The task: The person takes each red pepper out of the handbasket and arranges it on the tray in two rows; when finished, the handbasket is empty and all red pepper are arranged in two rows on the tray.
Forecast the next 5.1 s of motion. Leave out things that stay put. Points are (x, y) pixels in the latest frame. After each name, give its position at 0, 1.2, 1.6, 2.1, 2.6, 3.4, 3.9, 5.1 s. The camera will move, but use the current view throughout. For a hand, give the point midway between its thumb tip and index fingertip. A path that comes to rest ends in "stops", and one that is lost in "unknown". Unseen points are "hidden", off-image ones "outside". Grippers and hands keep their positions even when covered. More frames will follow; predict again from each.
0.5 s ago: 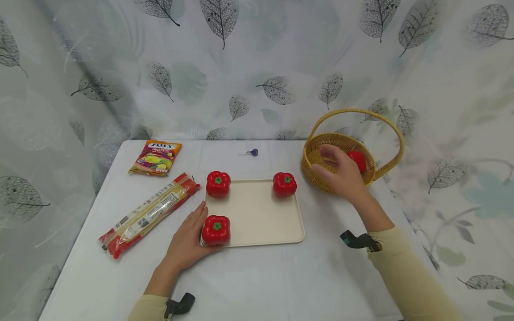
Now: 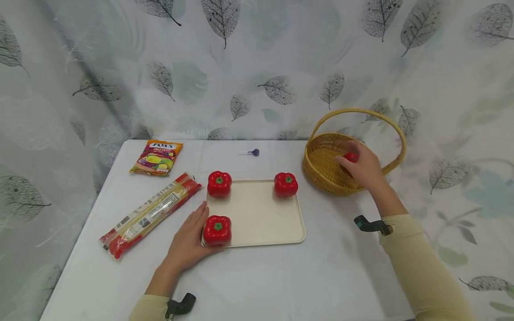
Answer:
red bell pepper: (352, 160) (346, 165) (343, 166) (339, 161) (338, 158) (333, 162) (321, 178) (292, 215)
right hand: (344, 149) (350, 157) (346, 161) (345, 158) (347, 155) (340, 162) (328, 178) (298, 214)

